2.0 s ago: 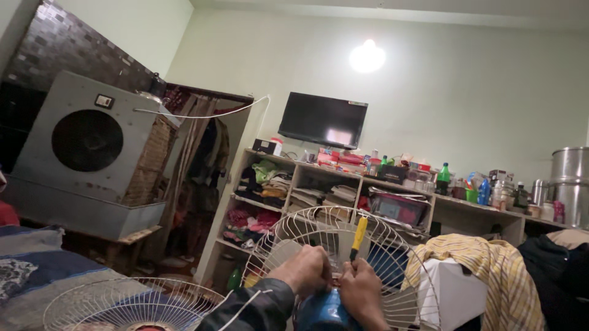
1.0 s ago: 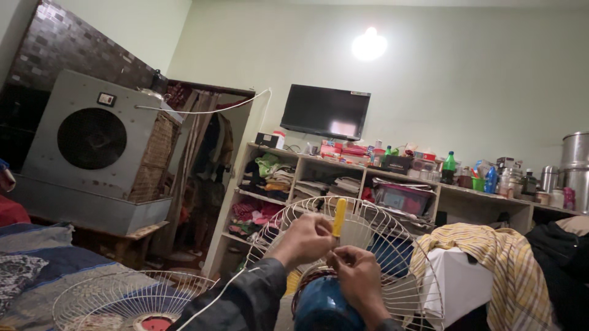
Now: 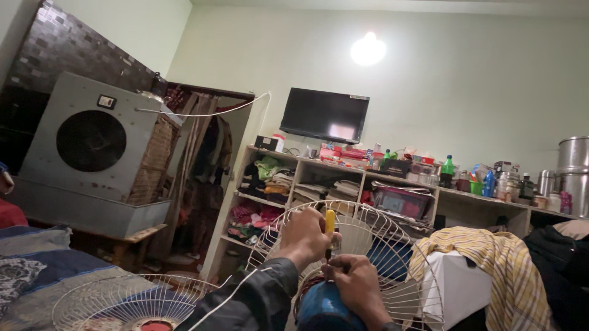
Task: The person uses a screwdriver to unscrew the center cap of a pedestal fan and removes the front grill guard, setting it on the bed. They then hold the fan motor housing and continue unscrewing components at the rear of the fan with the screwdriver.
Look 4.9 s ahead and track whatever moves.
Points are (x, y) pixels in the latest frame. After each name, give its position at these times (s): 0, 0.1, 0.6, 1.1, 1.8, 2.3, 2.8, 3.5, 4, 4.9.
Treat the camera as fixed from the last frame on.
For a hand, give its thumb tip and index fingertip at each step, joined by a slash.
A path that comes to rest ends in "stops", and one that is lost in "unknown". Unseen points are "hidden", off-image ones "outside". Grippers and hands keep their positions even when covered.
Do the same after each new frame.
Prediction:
yellow-handled screwdriver: (329, 242) (330, 242) (327, 241) (324, 241) (322, 239) (322, 237) stops
left hand: (341, 237)/(325, 232) (340, 237)/(325, 230) (340, 238)/(323, 233) (336, 235)/(319, 231) (325, 233)/(317, 209) (329, 234)/(317, 211) (325, 232)/(315, 210) (326, 231)/(317, 210) (327, 232)/(318, 209) (325, 231)/(313, 211)
right hand: (325, 267)/(329, 267) (325, 267)/(330, 264) (325, 266)/(330, 264) (325, 268)/(329, 268) (324, 268)/(327, 269) (329, 265)/(329, 266) (327, 273)/(328, 271) (334, 268)/(330, 269) (349, 274)/(336, 267) (345, 277)/(331, 269)

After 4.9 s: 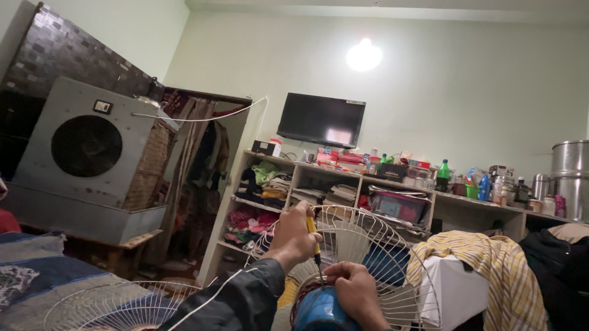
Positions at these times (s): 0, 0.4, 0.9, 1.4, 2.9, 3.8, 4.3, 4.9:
left hand: (322, 236)/(310, 216) (321, 237)/(309, 216) (321, 238)/(311, 216) (320, 236)/(309, 216) (327, 237)/(317, 215) (334, 237)/(323, 214) (319, 228)/(313, 216) (321, 227)/(307, 212)
right hand: (342, 282)/(328, 274) (342, 283)/(328, 273) (341, 282)/(327, 273) (342, 282)/(328, 273) (340, 282)/(328, 273) (323, 278)/(325, 279) stops

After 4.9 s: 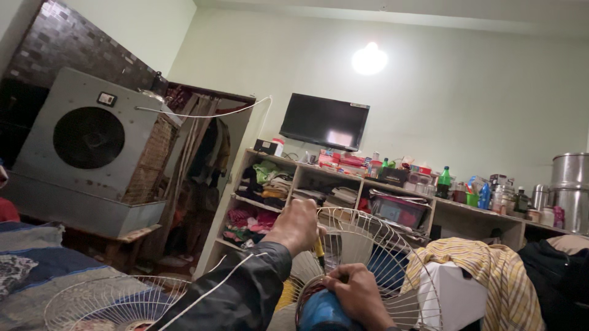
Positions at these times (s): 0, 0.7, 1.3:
left hand: (324, 229)/(311, 214) (329, 230)/(316, 216) (331, 228)/(325, 216)

